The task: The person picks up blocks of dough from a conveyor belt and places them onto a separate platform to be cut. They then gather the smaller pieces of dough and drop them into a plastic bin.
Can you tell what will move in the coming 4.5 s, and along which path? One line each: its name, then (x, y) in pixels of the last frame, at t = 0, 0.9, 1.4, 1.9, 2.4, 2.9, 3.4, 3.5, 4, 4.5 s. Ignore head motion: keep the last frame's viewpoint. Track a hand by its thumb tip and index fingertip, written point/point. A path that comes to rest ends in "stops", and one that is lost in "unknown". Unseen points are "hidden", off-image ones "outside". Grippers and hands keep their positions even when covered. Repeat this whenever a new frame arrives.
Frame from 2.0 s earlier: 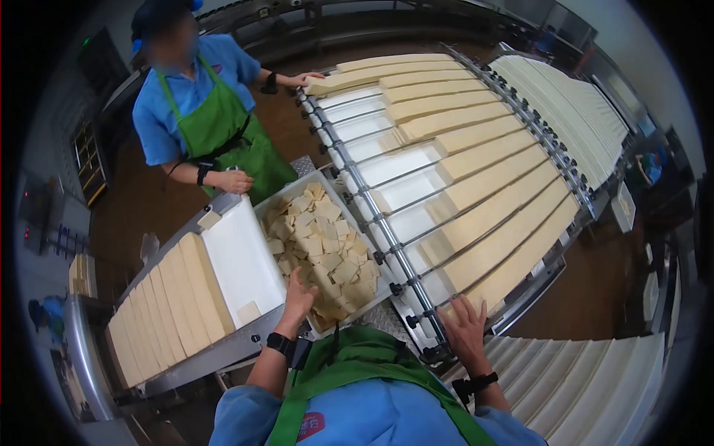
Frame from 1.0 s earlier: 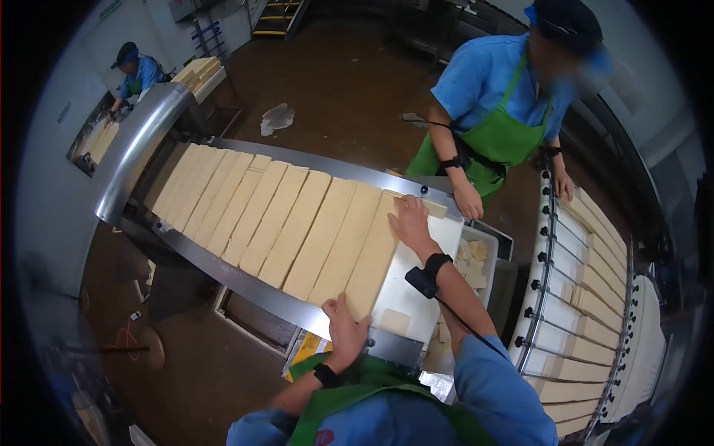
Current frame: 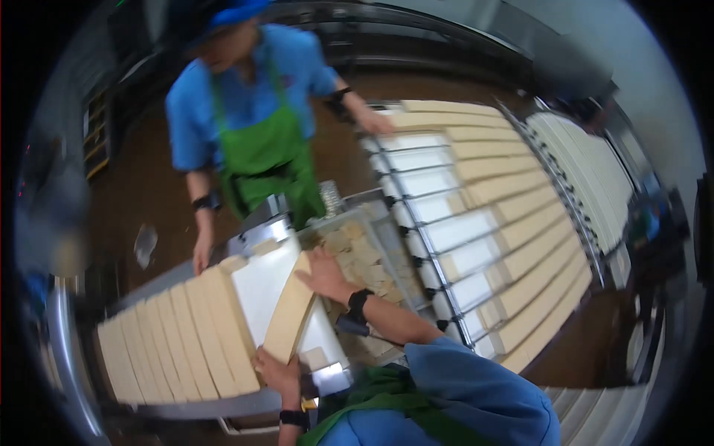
long dough block: (290, 310) (457, 229) (465, 224) (481, 222) stops
long dough block: (210, 337) (210, 337) (210, 337) (210, 337) (233, 332) (252, 325) (289, 308) (312, 301) (459, 275) (469, 271)
left hand: (294, 360)/(260, 347) (447, 238)/(439, 210) (429, 240)/(426, 221) (276, 351)/(261, 342) (260, 378)/(232, 379) (266, 365)/(236, 364) (284, 356)/(259, 342) (295, 347)/(273, 330) (411, 309)/(411, 280) (428, 304)/(431, 272)
right hand: (297, 273)/(308, 256) (477, 220)/(491, 212) (436, 242)/(445, 218) (357, 266)/(353, 246) (216, 295)/(211, 277) (237, 279)/(242, 261) (303, 278)/(315, 262) (333, 274)/(347, 257) (501, 253)/(511, 245) (508, 251)/(516, 245)

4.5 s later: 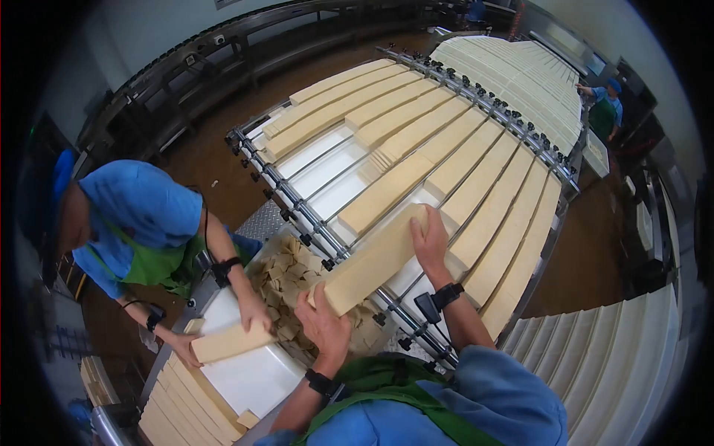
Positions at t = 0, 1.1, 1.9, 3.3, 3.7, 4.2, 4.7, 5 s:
long dough block: (374, 260) (396, 221) (406, 215) (408, 212) (409, 210) (401, 216) (397, 221) (407, 212)
small dough piece: hidden hidden hidden hidden hidden hidden (355, 252) (306, 290)
left hand: (339, 313)/(321, 283) (386, 248)/(364, 222) (394, 244)/(367, 220) (392, 244)/(367, 222) (392, 245)/(368, 222) (377, 246)/(348, 227) (356, 260)/(339, 237) (303, 300)/(286, 284)
right hand: (413, 218)/(423, 205) (418, 203)/(425, 195) (358, 256)/(372, 228) (351, 279)/(350, 264) (355, 285)/(354, 267) (387, 286)/(383, 277) (378, 268)/(364, 254) (369, 271)/(360, 252)

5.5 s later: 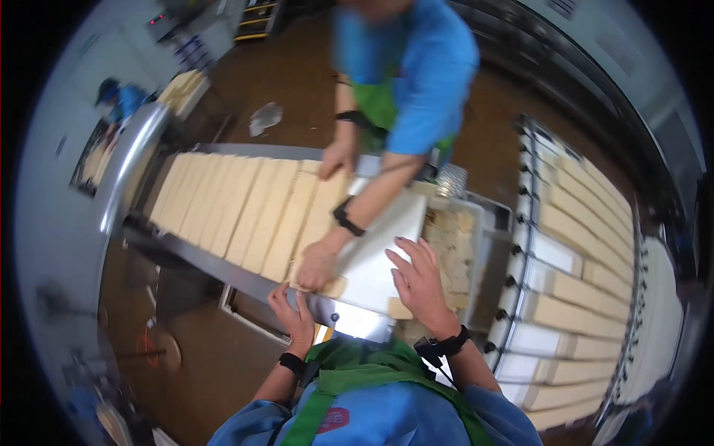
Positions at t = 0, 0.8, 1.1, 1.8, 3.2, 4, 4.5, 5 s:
long dough block: (290, 223) (298, 221) (308, 227) (391, 251) (546, 342) (555, 340) stops
long dough block: (251, 212) (251, 212) (251, 212) (251, 212) (251, 212) (251, 212) (251, 212) (305, 224)
left hand: (298, 294)/(287, 284) (296, 271)/(268, 258) (301, 270)/(277, 254) (341, 271)/(335, 243) (526, 341)/(541, 320) (427, 295)/(438, 272) (276, 284)/(253, 275) (291, 267)/(264, 253)
right hand: (396, 270)/(391, 250) (309, 179)/(318, 166) (323, 187)/(332, 174) (429, 247)/(453, 239) (546, 342)/(564, 341) (518, 333)/(546, 322) (484, 283)/(500, 266) (302, 184)/(308, 168)

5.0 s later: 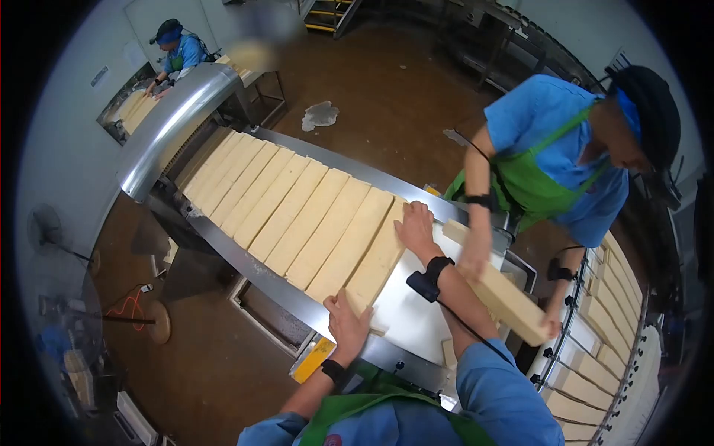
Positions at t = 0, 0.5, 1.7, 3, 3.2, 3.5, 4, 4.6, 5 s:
long dough block: (377, 259) (406, 271) (535, 430) (560, 440) (561, 440) (556, 438) stops
small dough piece: hidden hidden hidden (540, 431) (537, 432) (524, 403) hidden hidden hidden
left hand: (370, 310)/(342, 289) (381, 311)/(362, 285) (518, 434)/(539, 419) (536, 430)/(552, 423) (534, 428)/(553, 425) (520, 400)/(539, 391) (467, 374)/(474, 368) (458, 393)/(466, 384) (456, 378)/(462, 371)
right hand: (396, 222)/(405, 207) (425, 235)/(440, 226) (561, 430)/(559, 431) (531, 433)/(545, 428) (526, 431)/(543, 426) (521, 430)/(532, 424) (524, 428)/(529, 423) (527, 424)/(530, 418) (522, 424)/(537, 411)

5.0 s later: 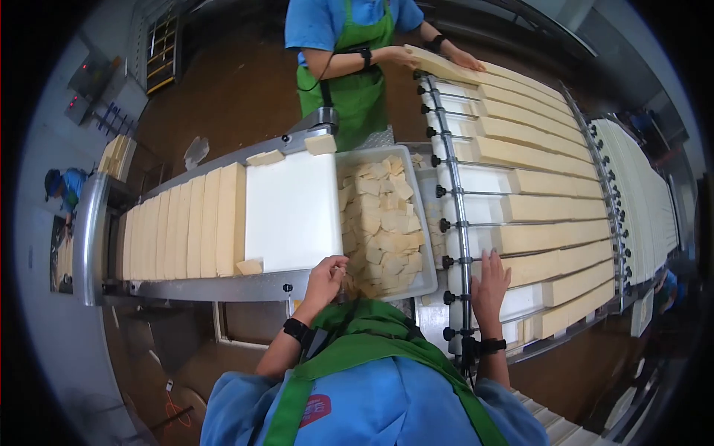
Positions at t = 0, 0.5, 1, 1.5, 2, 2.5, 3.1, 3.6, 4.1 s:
long dough block: (230, 221) (230, 221) (229, 218) (248, 215) (290, 208) (464, 264) (514, 304) (529, 302) (533, 300)
left hand: (342, 269)/(345, 260) (240, 274)/(219, 276) (242, 262)/(218, 259) (251, 253)/(226, 247) (271, 251)/(252, 227) (409, 286)/(420, 248) (485, 316)/(492, 289) (478, 315)/(498, 284) (358, 244)/(357, 215)
right hand: (475, 280)/(478, 256) (352, 224)/(350, 200) (230, 183)/(231, 168) (249, 176)/(252, 158) (312, 183)/(330, 173) (523, 267)/(537, 268) (541, 293)/(557, 293) (483, 314)/(506, 295) (475, 310)/(506, 290)

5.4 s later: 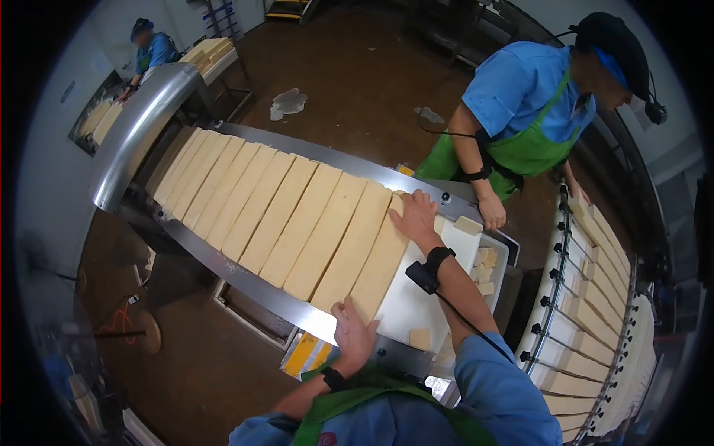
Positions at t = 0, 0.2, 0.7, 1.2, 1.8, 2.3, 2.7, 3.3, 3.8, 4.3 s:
long dough block: (377, 262) (389, 264) (419, 282) (526, 390) (501, 445) (500, 444) (508, 445) outside outside outside
small dough piece: hidden hidden hidden hidden hidden hidden hidden outside (500, 433) hidden
left hand: (375, 322)/(349, 297) (381, 321)/(355, 296) (396, 318)/(381, 284) (495, 391)/(520, 372) outside/(496, 440) outside/(491, 440) outside/(493, 441) outside/(513, 440) (498, 429)/(520, 422) (469, 341)/(479, 322)
right hand: (393, 212)/(403, 200) (410, 216)/(423, 207) (464, 253)/(477, 251) (559, 406)/(564, 409) (530, 442)/(526, 441) (532, 442)/(532, 442) outside/(550, 445) outside outside/(494, 444) outside/(494, 443)

